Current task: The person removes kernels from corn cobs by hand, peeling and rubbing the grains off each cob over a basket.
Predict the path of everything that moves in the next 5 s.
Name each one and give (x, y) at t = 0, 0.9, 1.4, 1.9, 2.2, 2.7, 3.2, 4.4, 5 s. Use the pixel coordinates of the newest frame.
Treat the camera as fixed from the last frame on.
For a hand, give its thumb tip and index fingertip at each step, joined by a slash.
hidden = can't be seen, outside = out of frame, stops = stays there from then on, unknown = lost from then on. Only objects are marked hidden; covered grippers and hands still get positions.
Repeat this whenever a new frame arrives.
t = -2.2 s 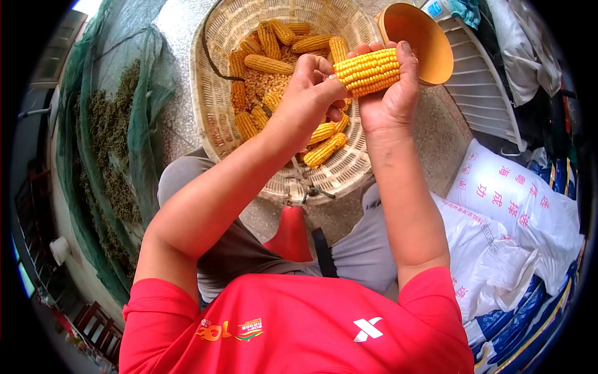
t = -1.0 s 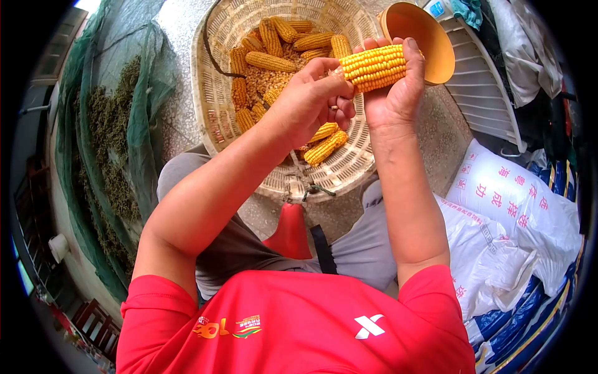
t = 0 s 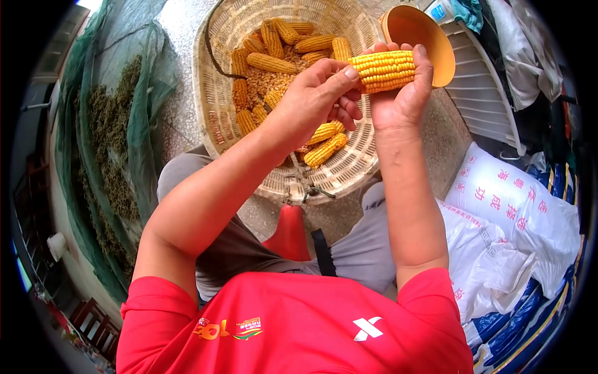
left hand: (352, 69)/(357, 74) (346, 65)/(353, 72) (350, 74)/(349, 67) (362, 73)/(360, 73) (359, 80)/(356, 73) (367, 88)/(356, 77) (362, 87)/(353, 67) (357, 71)/(353, 65) (361, 93)/(350, 63)
right hand: (417, 50)/(403, 45) (417, 47)/(402, 45) (416, 46)/(400, 44) (423, 49)/(406, 49) (421, 48)/(405, 47) (421, 47)/(404, 47) (421, 46)/(403, 43) (416, 52)/(390, 52) (416, 50)/(396, 52)

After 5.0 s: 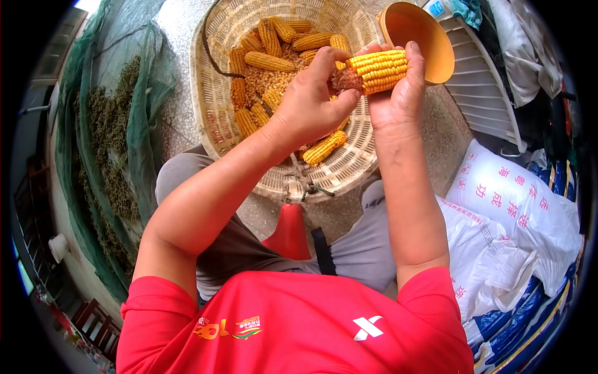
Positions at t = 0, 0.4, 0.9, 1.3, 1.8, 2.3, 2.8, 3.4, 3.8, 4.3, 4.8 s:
partly shelled yellow corn cob: (376, 72) (377, 71) (380, 69) (382, 70) (380, 71) (364, 65) (364, 57) (361, 58) (365, 59) (365, 57) (364, 62)
left hand: (357, 90)/(346, 60) (356, 70)/(352, 71) (360, 76)/(355, 64) (359, 75)/(359, 62) (358, 83)/(354, 59) (336, 58)/(337, 52) (330, 49)/(336, 51) (325, 50)/(331, 61) (332, 54)/(341, 59) (328, 50)/(339, 61) (321, 48)/(335, 60)
right hand: (413, 45)/(393, 48) (413, 45)/(394, 49) (419, 45)/(401, 45) (419, 45)/(403, 45) (415, 45)/(396, 48) (396, 37)/(378, 43) (398, 29)/(377, 33) (398, 28)/(379, 32) (399, 31)/(378, 35) (400, 28)/(383, 28) (398, 33)/(385, 36)

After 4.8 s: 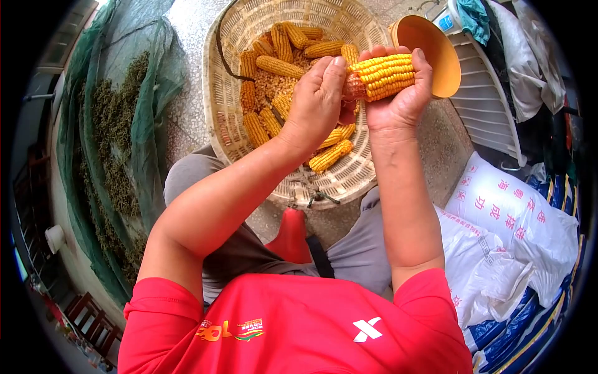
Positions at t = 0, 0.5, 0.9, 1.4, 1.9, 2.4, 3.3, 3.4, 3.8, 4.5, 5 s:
partly shelled yellow corn cob: (381, 77) (381, 74) (382, 75) (381, 78) (385, 81) (389, 82) (390, 84) (390, 84) (396, 82) (392, 84) (391, 83)
left hand: (342, 60)/(353, 73) (350, 65)/(360, 69) (346, 60)/(360, 71) (344, 62)/(355, 73) (346, 66)/(359, 79) (348, 70)/(361, 78) (350, 77)/(362, 80) (351, 72)/(362, 77) (372, 86)/(363, 75) (359, 71)/(361, 74) (360, 73)/(361, 78)
right hand: (416, 51)/(402, 52) (418, 50)/(402, 50) (415, 51)/(400, 49) (417, 57)/(398, 51) (421, 57)/(406, 52) (424, 61)/(410, 53) (429, 65)/(410, 55) (429, 65)/(411, 54) (431, 64)/(415, 59) (424, 62)/(411, 58) (425, 59)/(409, 56)

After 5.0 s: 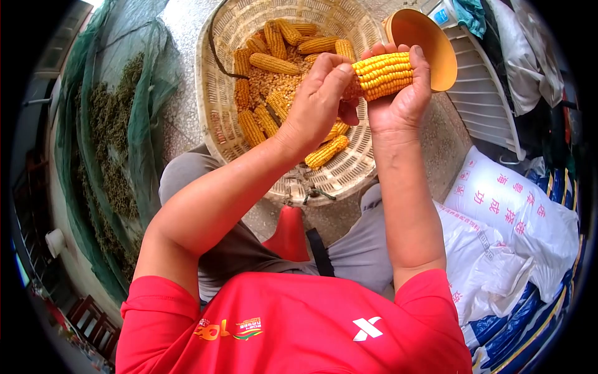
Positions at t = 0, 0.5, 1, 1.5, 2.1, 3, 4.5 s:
left hand: (350, 66)/(352, 72) (345, 66)/(348, 79) (352, 67)/(352, 80) (340, 63)/(343, 83) (348, 66)/(353, 85) (349, 69)/(352, 85) (367, 78)/(361, 86)
right hand: (417, 50)/(401, 48) (411, 49)/(393, 51) (411, 50)/(394, 52) (408, 48)/(389, 53) (409, 49)/(399, 52) (405, 50)/(392, 53) (416, 53)/(402, 55)

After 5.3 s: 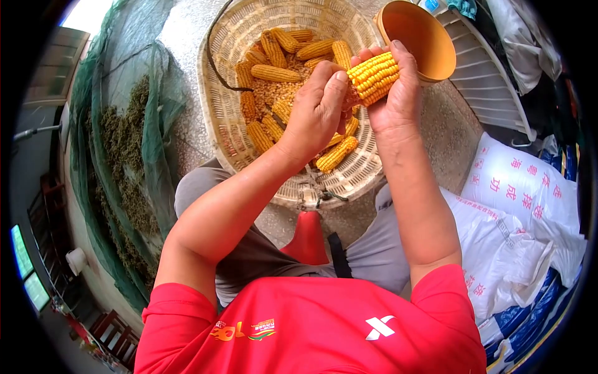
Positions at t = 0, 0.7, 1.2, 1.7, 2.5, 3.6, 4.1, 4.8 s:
partly shelled yellow corn cob: (374, 79) (374, 78) (379, 78) (376, 76) (380, 76) (373, 160) (367, 214) (368, 237)
left hand: (344, 74)/(349, 86) (344, 74)/(347, 84) (351, 80)/(346, 74) (348, 83)/(339, 80) (352, 79)/(341, 80) (345, 167)/(341, 160) (334, 231)/(326, 221) (342, 251)/(337, 242)
right hand: (400, 44)/(385, 48) (398, 43)/(385, 48) (401, 47)/(390, 48) (398, 44)/(390, 47) (401, 43)/(388, 46) (393, 139)/(398, 127) (402, 186)/(389, 175) (398, 224)/(375, 208)

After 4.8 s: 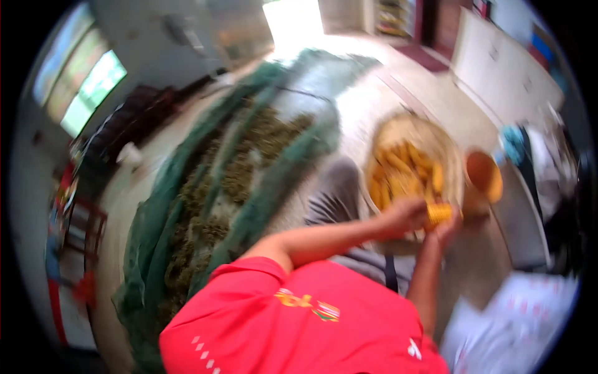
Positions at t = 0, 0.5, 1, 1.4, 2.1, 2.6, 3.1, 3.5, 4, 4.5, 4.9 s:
partly shelled yellow corn cob: (438, 213) (428, 224) (411, 194) (368, 172) (364, 182) (366, 185) (374, 208) (376, 213) (390, 236) (390, 229) (390, 228)
woven wicker basket of corn: (410, 180) (410, 180) (410, 180) (409, 182) (407, 187) (402, 203) (406, 202) (406, 205) (409, 205) stops
left hand: (424, 217)/(422, 212) (415, 214)/(411, 213) (406, 184)/(408, 199) (361, 163)/(368, 174) (358, 173)/(364, 183) (360, 176)/(365, 185) (370, 195)/(371, 205) (372, 201)/(373, 212) (385, 221)/(390, 237) (384, 218)/(393, 235) (385, 217)/(393, 229)
right hand: (454, 204)/(444, 199) (447, 212)/(442, 212) (428, 185)/(419, 185) (389, 237)/(394, 222) (386, 244)/(385, 240) (368, 271)/(371, 263) (373, 255)/(377, 249) (374, 253)/(377, 250) (375, 254)/(377, 251) (377, 256)/(379, 252) (397, 247)/(395, 244)

